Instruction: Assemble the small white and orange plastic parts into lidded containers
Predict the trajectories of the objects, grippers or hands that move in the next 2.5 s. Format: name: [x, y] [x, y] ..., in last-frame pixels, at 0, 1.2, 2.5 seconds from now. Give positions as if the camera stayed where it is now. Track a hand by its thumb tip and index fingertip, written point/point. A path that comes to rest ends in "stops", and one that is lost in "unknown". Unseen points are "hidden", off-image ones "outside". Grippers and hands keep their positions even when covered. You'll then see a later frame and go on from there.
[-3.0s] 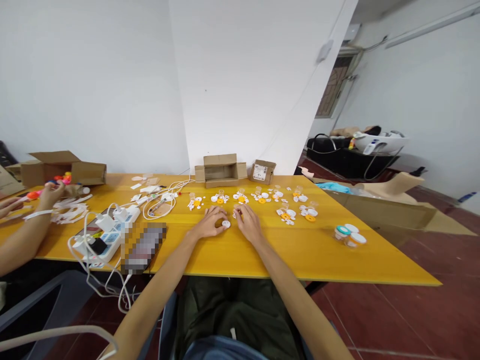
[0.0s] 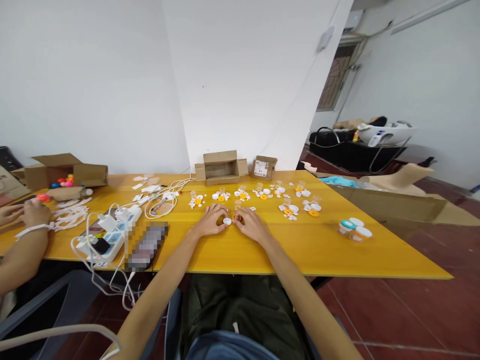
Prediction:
right hand: [234, 221]/[235, 223] [235, 219]/[235, 220] [235, 209]/[237, 214]

